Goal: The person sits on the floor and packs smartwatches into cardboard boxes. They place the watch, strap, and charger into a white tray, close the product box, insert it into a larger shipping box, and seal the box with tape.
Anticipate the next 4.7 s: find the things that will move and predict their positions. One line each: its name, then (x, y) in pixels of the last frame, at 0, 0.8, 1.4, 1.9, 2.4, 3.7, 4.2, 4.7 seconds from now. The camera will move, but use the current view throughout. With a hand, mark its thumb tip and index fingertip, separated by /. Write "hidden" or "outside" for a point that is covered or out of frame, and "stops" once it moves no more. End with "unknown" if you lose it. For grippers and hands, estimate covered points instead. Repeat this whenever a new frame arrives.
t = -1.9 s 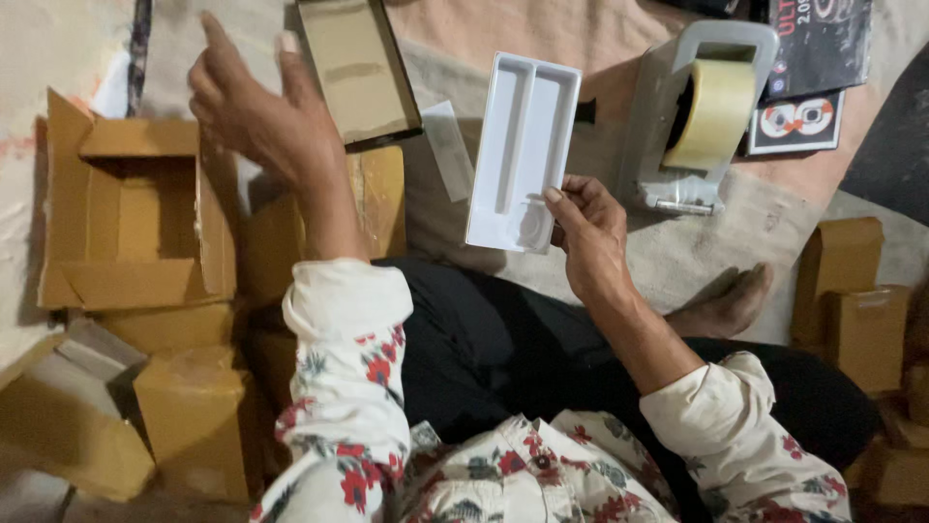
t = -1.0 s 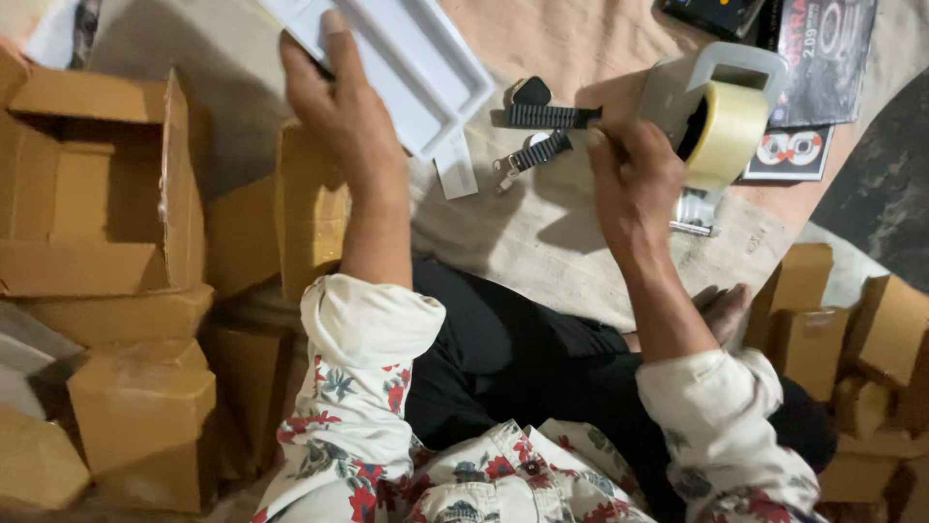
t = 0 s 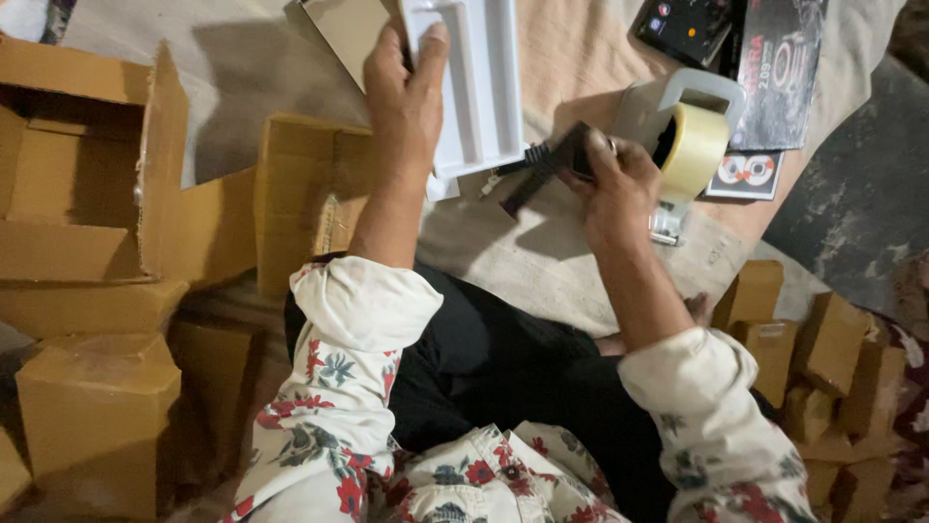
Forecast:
smartwatch body: (584, 153) (593, 160) (609, 154) (592, 155) (577, 187) (552, 199) (661, 195) (610, 196)
long black watch strap: (541, 174) (492, 173) stops
left hand: (438, 28)/(437, 44) (449, 20)/(429, 56) (446, 9)/(442, 54) (455, 9)/(449, 44) stops
right hand: (600, 135)/(600, 139) (680, 171)/(603, 145) (700, 165)/(616, 129) (698, 169)/(587, 138) (602, 167)/(572, 166) (602, 166)/(559, 174) (712, 147)/(622, 93) (623, 168)/(605, 112)

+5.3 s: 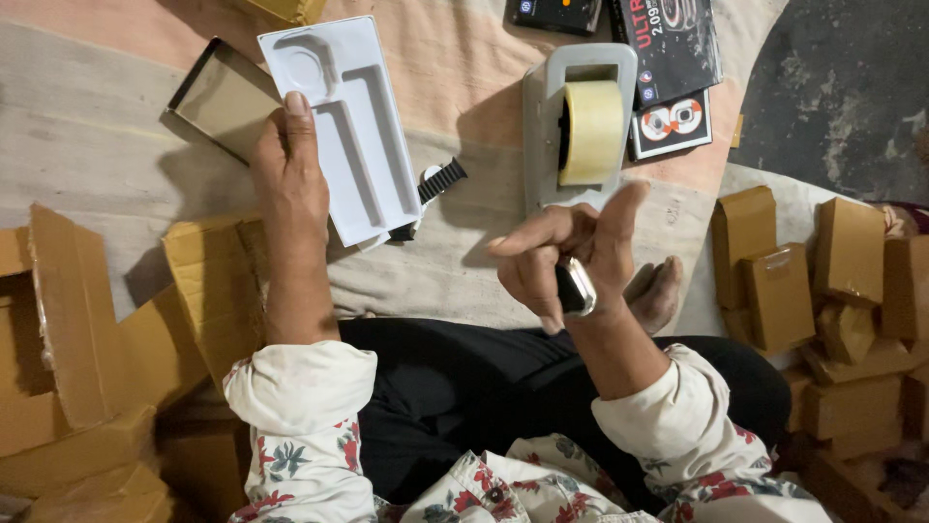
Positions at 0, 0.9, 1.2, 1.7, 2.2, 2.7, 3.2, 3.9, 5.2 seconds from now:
white plastic tray: (344, 131) (343, 130) (344, 132) (416, 170) (454, 242) (467, 229) (415, 168) (329, 148) (377, 152)
smartwatch body: (575, 286) (532, 222) (491, 227) (510, 178) (489, 166) (486, 158) (398, 91) hidden (319, 94)
left hand: (293, 97)/(323, 119) (294, 98)/(322, 120) (295, 98)/(321, 120) (380, 118)/(385, 149) (471, 183)/(445, 199) (472, 185)/(454, 202) (377, 134)/(394, 138) (212, 128)/(258, 158) (315, 130)/(345, 160)
right hand: (645, 189)/(501, 246) (608, 161)/(500, 158) (545, 166)/(450, 174) (540, 167)/(499, 180) (498, 170)/(517, 157) (474, 179)/(545, 122) (549, 155)/(566, 119) (458, 211)/(454, 182) (458, 219)/(463, 198)

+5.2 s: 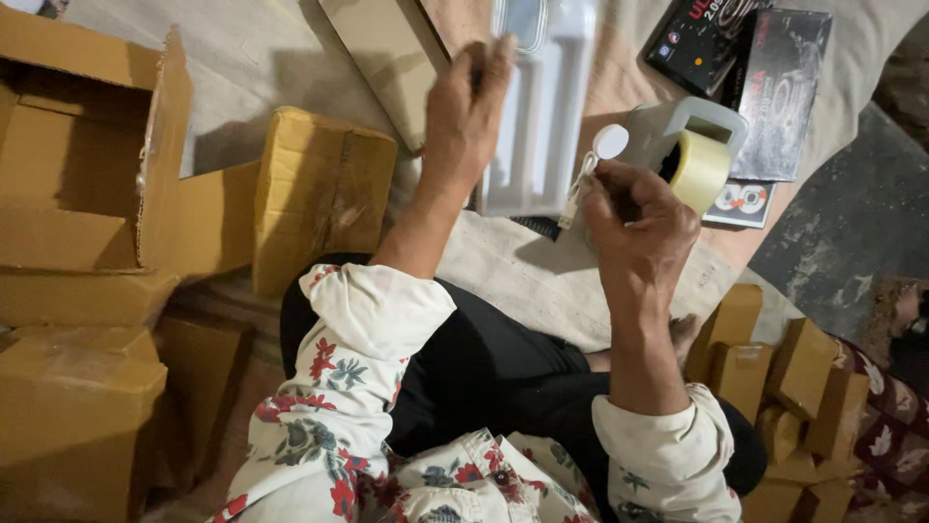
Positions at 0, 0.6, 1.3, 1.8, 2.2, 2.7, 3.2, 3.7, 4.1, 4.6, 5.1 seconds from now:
white plastic tray: (540, 99) (588, 141) (528, 93) (492, 68) (503, 66) (513, 80) (561, 118) (559, 111) (531, 85) (513, 82) (555, 125)
smartwatch body: (520, 20) (582, 69) hidden hidden hidden (481, 2) (556, 42) (553, 35) (529, 26) (497, 14) (567, 54)
white charging cable: (592, 167) (569, 171) (515, 122) (487, 86) (491, 90) (501, 112) (535, 161) (533, 153) (517, 121) (502, 117) (528, 169)
long black watch strap: (534, 122) (534, 122) (534, 122) (506, 186) (542, 180) (591, 176) (585, 136) (578, 140) (556, 94) (538, 91) (567, 161)
short black watch strap with buckle: (537, 225) (537, 225) (537, 225) (537, 225) (537, 225) (537, 225) (537, 225) (537, 225) (537, 225) (622, 185) (676, 179)
left hand: (505, 51)/(495, 94) (563, 94)/(547, 141) (474, 24)/(471, 66) (404, 18)/(428, 55) (424, 4)/(441, 43) (457, 7)/(466, 42) (533, 59)/(520, 99) (530, 53)/(519, 93) (484, 23)/(483, 65) (473, 15)/(471, 51) (546, 64)/(526, 104)
right hand: (594, 189)/(602, 172) (575, 177)/(585, 175) (568, 219)/(574, 215) (500, 168)/(518, 165) (574, 140)/(573, 126) (594, 178)/(596, 177) (599, 123)/(609, 116) (621, 159)/(629, 178) (551, 232)/(554, 226) (589, 205)/(591, 201) (627, 179)/(632, 167)

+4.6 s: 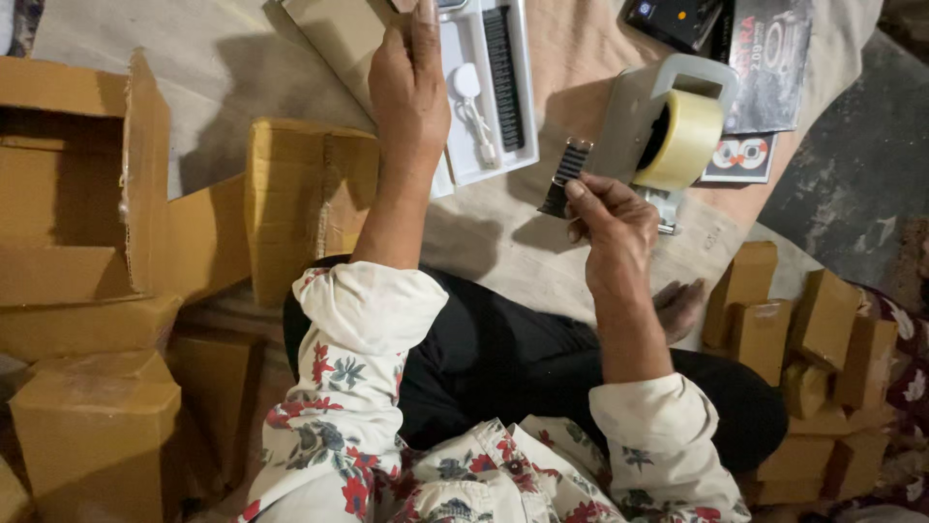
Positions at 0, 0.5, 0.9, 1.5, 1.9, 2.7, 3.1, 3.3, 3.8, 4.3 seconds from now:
white plastic tray: (479, 73) (528, 112) (534, 148) (546, 124) (611, 107) (627, 102) (639, 92) (644, 96) (590, 115) (601, 109)
smartwatch body: (453, 4) (531, 37) (555, 73) (549, 45) (616, 18) (632, 19) (654, 6) (660, 12) (590, 35) (604, 28)
white charging cable: (473, 110) (506, 160) (511, 180) (515, 170) (569, 148) (569, 140) (581, 129) (584, 130) hidden hidden
long black watch strap: (502, 80) (540, 148) (533, 206) (556, 163) (618, 148) (632, 147) (647, 137) (649, 138) (609, 144) (617, 132)
short black watch strap with buckle: (568, 177) (587, 164) (512, 229) (538, 199) (636, 203) (703, 210) (714, 192) (716, 186) (672, 167) (686, 151)
white paper leaflet: (441, 177) (441, 177) (441, 177) (441, 177) (441, 177) (499, 171) (528, 151) (548, 139) (683, 131) (687, 141)
left hand: (426, 9)/(434, 46) (509, 51)/(497, 94) (536, 76)/(518, 106) (517, 62)/(510, 102) (415, 72)/(373, 70) (450, 138)/(425, 131) (461, 133)/(444, 125) (500, 107)/(491, 104) (585, 103)/(574, 103) (586, 114)/(545, 40)
right hand: (575, 190)/(577, 185) (607, 159)/(612, 146) (560, 164)/(548, 172) (580, 202)/(584, 172) (620, 179)/(611, 167) (627, 170)/(630, 158) (639, 168)/(637, 161) (638, 169)/(636, 160) (594, 177)/(588, 174) (601, 177)/(590, 171)

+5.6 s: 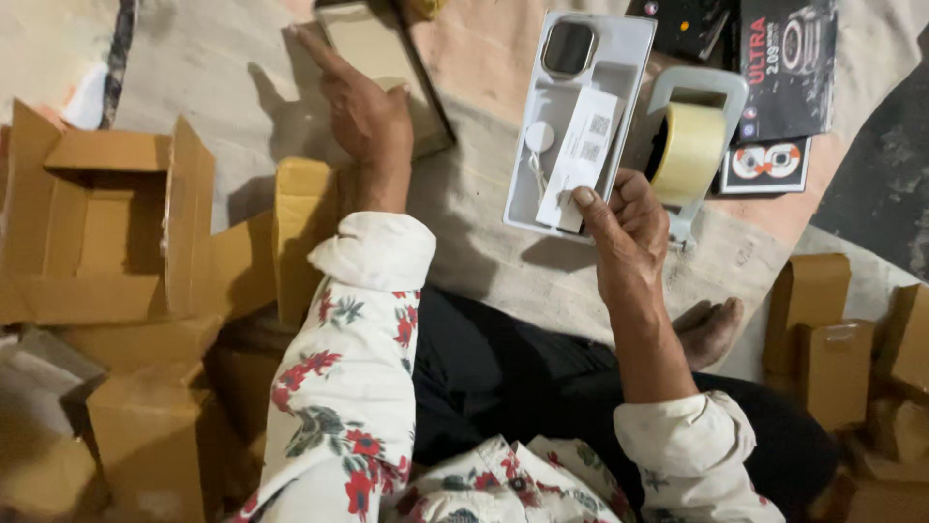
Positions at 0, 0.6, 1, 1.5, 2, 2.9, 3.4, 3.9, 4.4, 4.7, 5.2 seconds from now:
smartwatch body: (568, 48) (593, 48) (586, 50) hidden hidden hidden hidden hidden hidden hidden hidden
black ULTRA watch box lid: (385, 76) (525, 98) (540, 111) (562, 127) (559, 142) (543, 143) (546, 112) (548, 124) (548, 124) (543, 128) (658, 160)
brown cardboard shipping box with flaps: (109, 225) (109, 225) (109, 225) (109, 225) (109, 225) (109, 225) (109, 225) (109, 225) (116, 204) (255, 88) (402, 116)
left hand: (408, 78)/(304, 29) (504, 120)/(526, 109) (553, 138)/(546, 64) (608, 150)/(524, 47) (504, 112)/(466, 94) (491, 115)/(491, 106) (507, 101)/(461, 51) (500, 107)/(463, 77) (184, 176)/(153, 170) (220, 168)/(208, 165) (486, 108)/(473, 131)
right hand: (584, 190)/(593, 174) (591, 191)/(592, 179) (587, 194)/(597, 185) (565, 212)/(558, 185) (571, 209)/(571, 174) (558, 197)/(551, 201) (515, 230)/(554, 182) (472, 292)/(475, 270) (478, 269)/(487, 256) (517, 190)/(581, 150) (661, 215)/(683, 188)

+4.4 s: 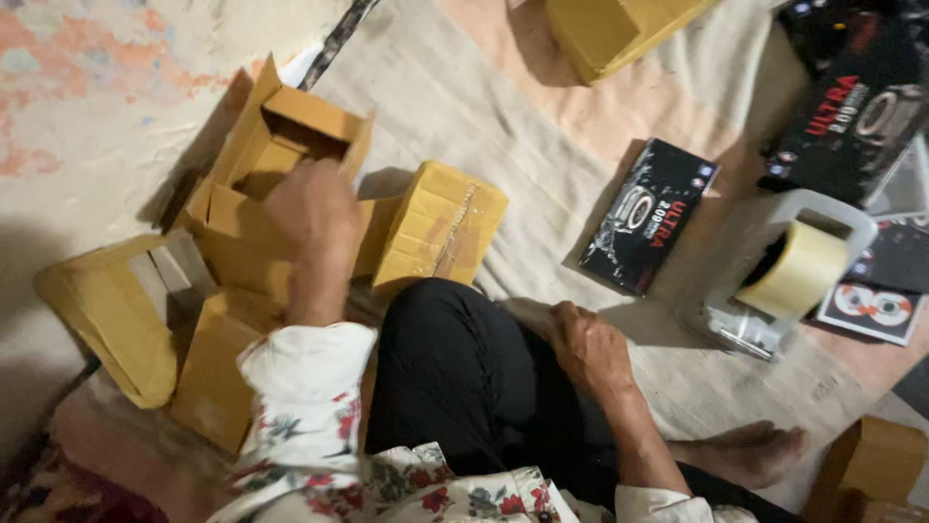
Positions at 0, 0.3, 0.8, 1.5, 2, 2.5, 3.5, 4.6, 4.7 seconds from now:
black ULTRA watch box lid: (647, 216) (637, 215) (744, 268) (644, 256) (627, 206) (619, 202) (632, 214) hidden hidden
brown cardboard shipping box with flaps: (283, 182) (453, 125) (544, 171) (626, 199) (636, 207) (629, 201) (637, 214) (625, 191) (624, 193)
left hand: (346, 175)/(327, 164) (431, 171)/(419, 168) (619, 182)/(600, 198) (587, 278)/(589, 275) (593, 272)/(591, 278) (583, 267)/(582, 275) (599, 249)/(636, 156) (632, 223)/(634, 159) (632, 219)/(632, 160)
right hand: (549, 321)/(559, 311) (609, 259)/(678, 239) (747, 312)/(771, 295) (677, 269)/(666, 281) (610, 250)/(619, 224) (596, 264)/(605, 233) (631, 280)/(651, 266) (601, 290)/(634, 251) (595, 288)/(647, 253)

